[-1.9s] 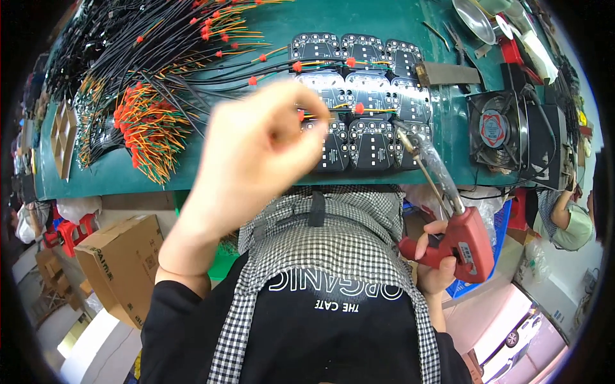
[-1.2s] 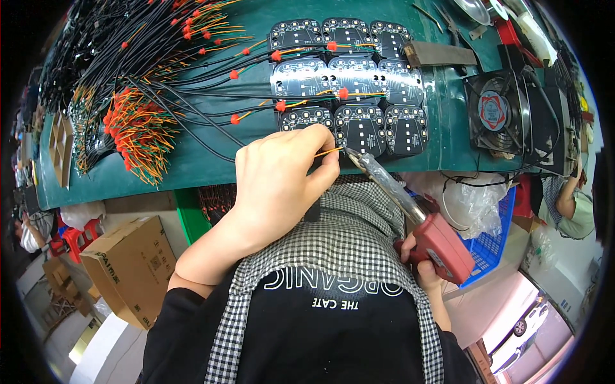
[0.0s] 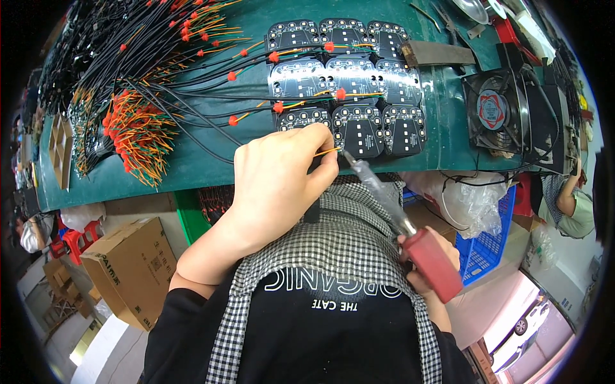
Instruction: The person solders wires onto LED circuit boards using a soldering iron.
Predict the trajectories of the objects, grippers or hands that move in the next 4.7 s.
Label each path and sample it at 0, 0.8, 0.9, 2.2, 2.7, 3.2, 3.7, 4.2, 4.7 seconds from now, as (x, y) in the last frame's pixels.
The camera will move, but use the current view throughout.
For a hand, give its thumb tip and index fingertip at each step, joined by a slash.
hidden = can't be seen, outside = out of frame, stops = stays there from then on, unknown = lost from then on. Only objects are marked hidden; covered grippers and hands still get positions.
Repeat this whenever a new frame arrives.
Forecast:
red soldering gun: (421, 242) (437, 230) (436, 229) (437, 227) (432, 231) (460, 223) (461, 214) (471, 224) (458, 238)
black cable with red plug: (231, 160) (235, 142) (237, 141) (234, 142) (236, 139) (246, 144) (260, 145) stops
black cable with red plug: (224, 60) (224, 60) (224, 60) (224, 60) (224, 60) (224, 60) (238, 58) (222, 15) (271, 134)
left hand: (329, 153)/(324, 150) (324, 145)/(318, 143) (329, 148)/(323, 145) (324, 147)/(321, 144) (326, 146)/(323, 143) (334, 149)/(329, 144) (254, 48)/(248, 42) (247, 17)/(249, 17) (370, 153)/(366, 146)
right hand: (395, 275)/(417, 227) (415, 271)/(422, 214) (413, 268)/(421, 215) (416, 268)/(418, 225) (405, 270)/(415, 230) (448, 265)/(433, 218) (449, 257)/(434, 211) (459, 265)/(448, 213) (446, 277)/(432, 233)

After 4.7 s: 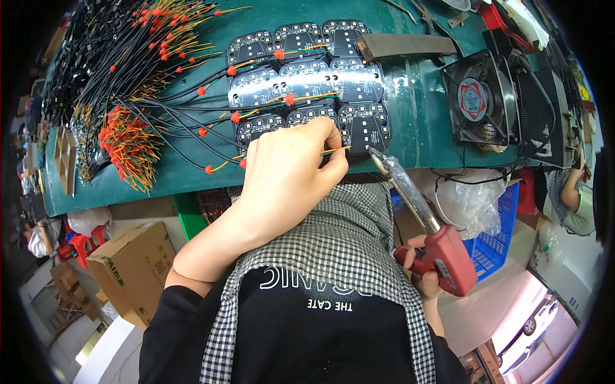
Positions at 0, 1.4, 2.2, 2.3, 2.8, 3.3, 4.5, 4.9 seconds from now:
red soldering gun: (442, 240) (425, 232) (436, 232) (436, 231) (430, 230) (420, 233) (464, 62) (466, 58)
black LED circuit board panel: (307, 87) (307, 87) (307, 87) (307, 87) (307, 87) (307, 87) (310, 91) (280, 81)
black cable with red plug: (219, 154) (219, 154) (219, 154) (219, 154) (219, 154) (219, 154) (227, 161) (200, 161)
black cable with red plug: (234, 143) (231, 145) (230, 144) (230, 144) (231, 144) (231, 144) (281, 157) (262, 154)
left hand: (332, 155)/(328, 148) (325, 148)/(319, 145) (329, 153)/(326, 145) (329, 154)/(327, 146) (328, 153)/(324, 148) (328, 152)/(323, 147) (230, 151)/(230, 80) (205, 126)/(186, 73)
right hand: (426, 282)/(415, 234) (397, 270)/(411, 225) (420, 272)/(417, 220) (419, 272)/(417, 219) (405, 272)/(413, 222) (394, 267)/(408, 224) (488, 84)/(445, 45) (489, 82)/(451, 43)

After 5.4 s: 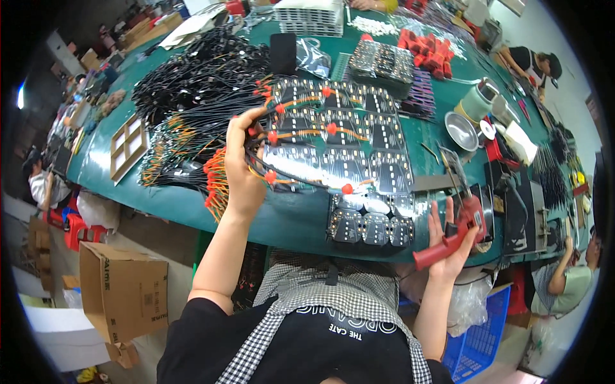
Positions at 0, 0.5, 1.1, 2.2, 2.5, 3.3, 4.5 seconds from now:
red soldering gun: (468, 213) (474, 225) (471, 205) (464, 244) (462, 253) (482, 210) (405, 229)
black LED circuit board panel: (341, 136) (26, 130) (155, 275) hidden hidden hidden hidden
black cable with red plug: hidden hidden hidden hidden (280, 147) (280, 184) (278, 173)
right hand: (478, 228)/(466, 202) (482, 245)/(468, 222) (487, 225)/(463, 205) (476, 262)/(458, 243) (472, 269)/(454, 250) (473, 245)/(467, 213) (401, 247)/(392, 249)

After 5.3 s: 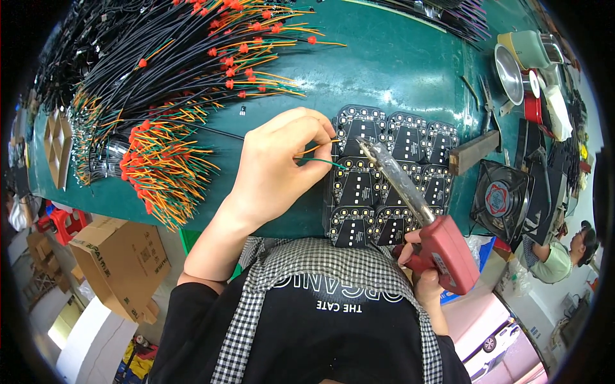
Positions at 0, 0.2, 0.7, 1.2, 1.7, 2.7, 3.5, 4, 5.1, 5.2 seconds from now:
red soldering gun: (440, 231) (446, 224) (445, 219) (435, 225) (430, 227) (420, 230) (446, 225) (422, 221) (460, 230) (461, 230)
black cable with red plug: (235, 137) (233, 139) (235, 140) (240, 147) (241, 146) (240, 147) (232, 146) (230, 144) (264, 150) (264, 150)
left hand: (322, 149)/(320, 145) (320, 152)/(319, 145) (330, 166)/(329, 157) (331, 158)/(326, 152) (328, 154)/(323, 148) (320, 149)/(321, 141) (324, 146)/(319, 139) (325, 146)/(320, 140) (296, 75)/(294, 65) (279, 46)/(278, 36)
right hand: (429, 281)/(418, 222) (436, 276)/(419, 218) (436, 271)/(422, 213) (428, 278)/(418, 216) (419, 276)/(417, 216) (395, 274)/(413, 223) (418, 268)/(421, 228) (393, 263)/(411, 220) (431, 271)/(437, 225) (432, 269)/(437, 226)

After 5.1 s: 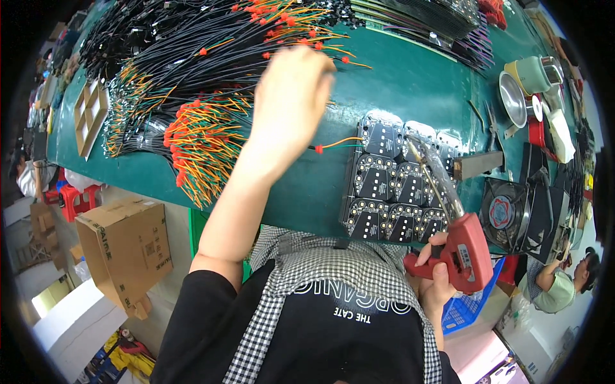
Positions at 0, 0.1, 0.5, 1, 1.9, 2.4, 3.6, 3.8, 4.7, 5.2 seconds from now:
red soldering gun: (464, 230) (464, 230) (463, 229) (464, 236) (449, 239) (449, 244) (450, 231) (449, 230) (455, 235) (448, 235)
black cable with red plug: hidden (294, 51) (294, 52) (312, 127) (315, 124) (319, 124) (318, 124) (318, 124) (316, 126) (306, 148)
left hand: (330, 86)/(329, 77) (318, 61)/(318, 52) (319, 62)/(317, 55) (385, 149)/(384, 141) (388, 152)/(385, 144) (389, 151)/(387, 145) (385, 148)/(385, 139) (385, 148)/(385, 139) (386, 155)/(386, 148) (383, 152)/(383, 146)
right hand: (437, 267)/(443, 229) (438, 265)/(443, 229) (439, 265)/(444, 227) (445, 268)/(448, 232) (433, 270)/(429, 244) (412, 274)/(433, 236) (435, 264)/(427, 239) (438, 263)/(430, 240) (440, 270)/(437, 234) (432, 269)/(430, 239)

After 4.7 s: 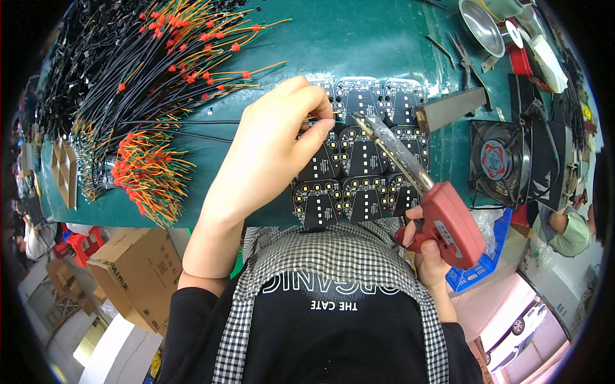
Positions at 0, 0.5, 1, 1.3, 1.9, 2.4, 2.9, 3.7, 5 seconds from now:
red soldering gun: (440, 200) (432, 200) (433, 201) (428, 201) (454, 204) (460, 204) (475, 206) (450, 206) (454, 201)
black cable with red plug: (231, 122) (230, 147) (231, 146) (229, 147) (231, 148) (261, 141) stops
black cable with red plug: (227, 80) (227, 80) (227, 80) (227, 80) (227, 80) (240, 73) (261, 124) (274, 118) (269, 120)
left hand: (326, 125)/(322, 118) (324, 123)/(320, 116) (326, 123)/(322, 115) (325, 119)/(320, 113) (330, 118)/(323, 114) (268, 68)/(264, 63) (373, 122)/(365, 117) (373, 120)/(365, 111) (367, 108)/(367, 102)
right hand: (425, 246)/(420, 199) (416, 245)/(414, 205) (413, 248)/(419, 196) (405, 245)/(418, 192) (440, 247)/(436, 197) (447, 248)/(443, 197) (459, 250)/(454, 197) (432, 243)/(436, 200) (440, 239)/(435, 198)

